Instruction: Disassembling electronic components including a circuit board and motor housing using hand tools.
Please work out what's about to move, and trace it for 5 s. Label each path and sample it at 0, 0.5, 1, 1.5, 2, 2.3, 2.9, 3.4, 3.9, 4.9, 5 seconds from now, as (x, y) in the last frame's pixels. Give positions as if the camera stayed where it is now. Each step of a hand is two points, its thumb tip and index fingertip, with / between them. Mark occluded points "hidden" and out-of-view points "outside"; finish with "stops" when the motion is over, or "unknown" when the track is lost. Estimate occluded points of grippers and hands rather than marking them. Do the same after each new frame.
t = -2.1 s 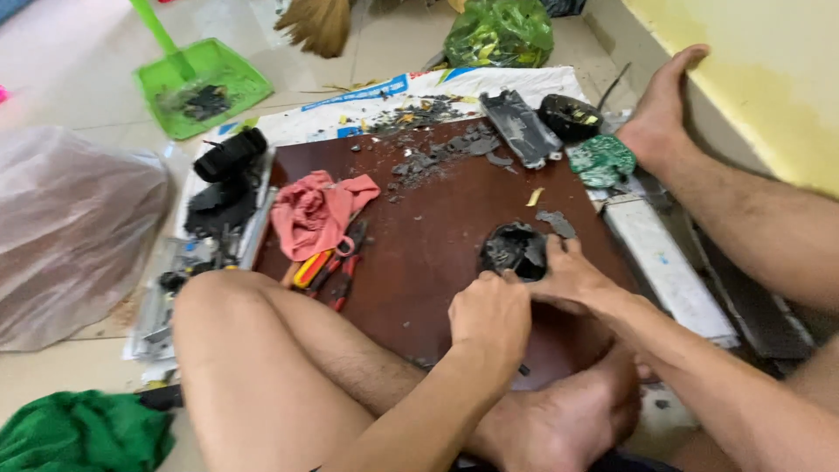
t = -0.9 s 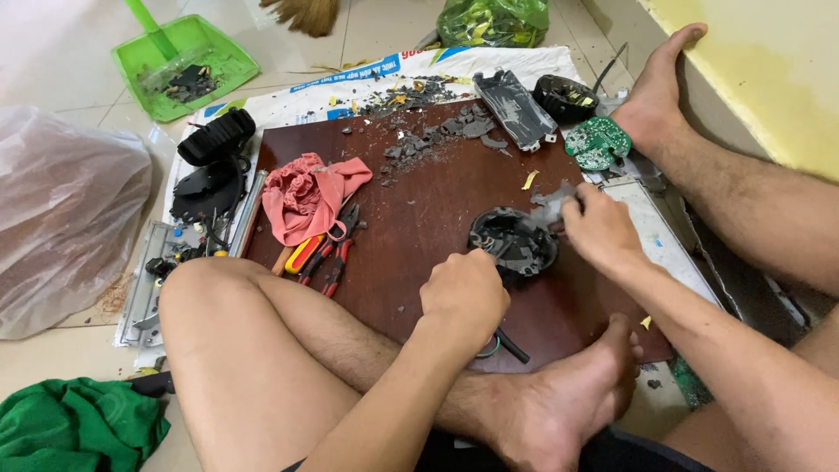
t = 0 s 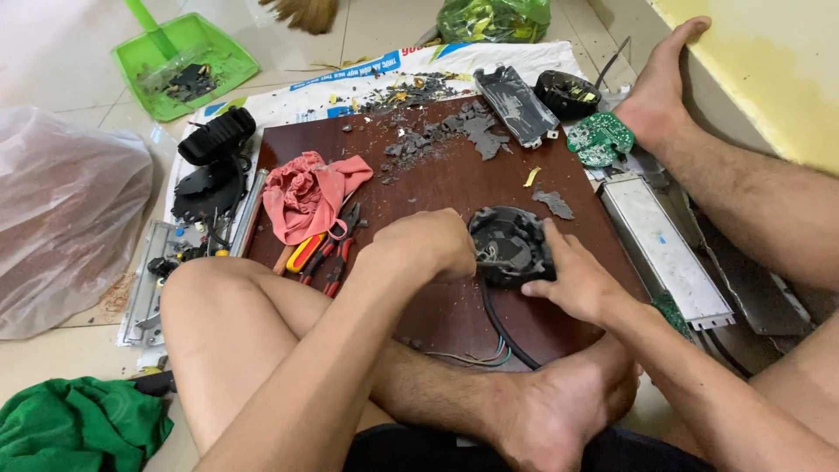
round black housing with cable: (509, 245) (502, 240) (506, 253) (510, 236) (511, 235) (514, 244) (516, 239) (518, 238) (521, 236) (528, 242) (529, 243)
blue-handled screwdriver: hidden hidden (464, 269) (501, 273) (496, 273) (493, 274) hidden hidden hidden (503, 265) (504, 265)
left hand: (463, 269)/(449, 251) (456, 251)/(460, 231) (468, 278)/(462, 272) (504, 287)/(503, 287) (513, 264)/(508, 266) (485, 283)/(488, 274) (502, 285)/(493, 280) (503, 290)/(499, 286) (519, 285)/(505, 279) (506, 280)/(503, 273) (504, 285)/(501, 279)
right hand: (526, 289)/(557, 216) (522, 255)/(525, 265) (500, 283)/(545, 207) (517, 283)/(542, 193) (520, 275)/(550, 195) (517, 291)/(549, 207) (525, 281)/(550, 203) (528, 280)/(553, 202) (533, 277)/(556, 200) (537, 250)/(541, 195) (537, 238)/(529, 209)

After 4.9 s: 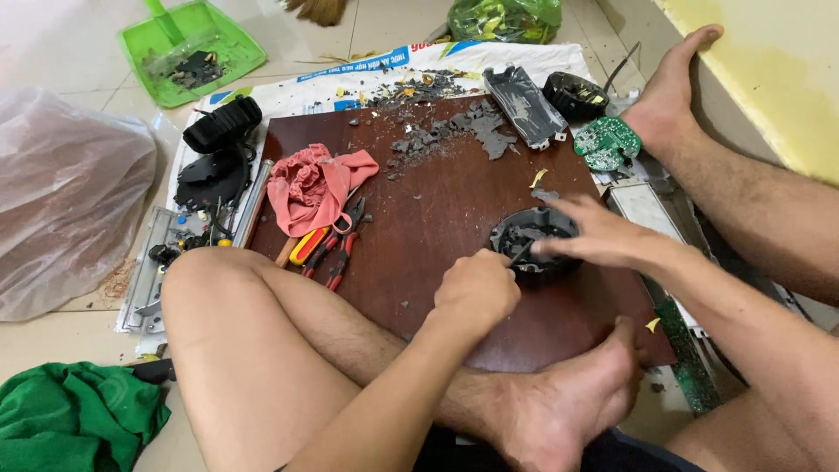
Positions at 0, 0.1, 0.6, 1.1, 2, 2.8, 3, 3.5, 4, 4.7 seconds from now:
round black housing with cable: (534, 244) (535, 245) (541, 257) (542, 257) (540, 254) (533, 251) (535, 251) (527, 251) (539, 253) (500, 258)
blue-handled screwdriver: (507, 266) (508, 266) (510, 276) (510, 281) (520, 284) (489, 289) (466, 280) (461, 283) (433, 263) (433, 263)
small electronic component with wire leads: hidden hidden hidden hidden (567, 259) (558, 259) (560, 259) hidden hidden (606, 213)
left hand: (510, 282)/(506, 274) (507, 286)/(504, 280) (509, 295)/(505, 294) (512, 292)/(511, 280) (518, 292)/(514, 277) (485, 295)/(486, 279) (466, 287)/(468, 272) (463, 288)/(458, 269) (507, 267)/(476, 245) (498, 273)/(488, 281)
right hand: (541, 252)/(547, 197) (542, 241)/(535, 210) (544, 251)/(538, 238) (549, 227)/(553, 219) (570, 227)/(574, 226) (559, 235)/(569, 225) (563, 235)/(575, 225) (543, 277)/(545, 263) (546, 261)/(552, 257) (610, 210)/(599, 212)

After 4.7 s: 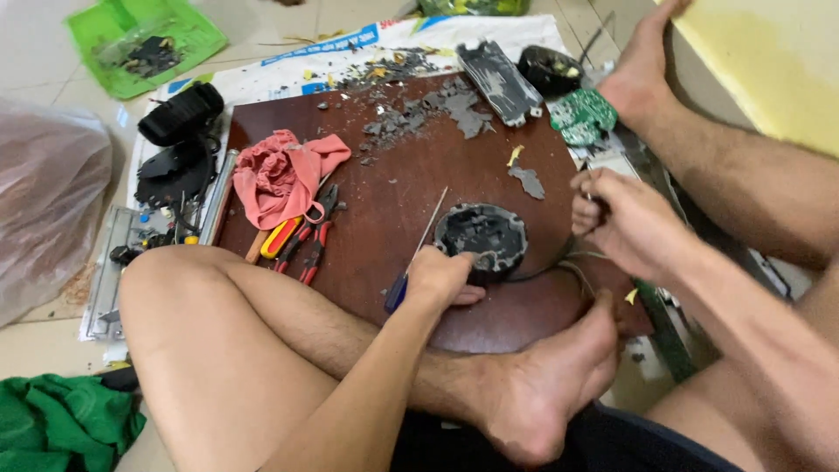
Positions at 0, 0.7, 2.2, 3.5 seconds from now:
small electronic component with wire leads: (586, 191) (527, 241) hidden hidden
left hand: (479, 256)/(470, 265) (525, 247)/(516, 238) (137, 196)/(145, 178) (491, 246)/(481, 240)
right hand: (589, 187)/(579, 190) (533, 229)/(528, 241) (545, 227)/(541, 241) (514, 208)/(513, 218)

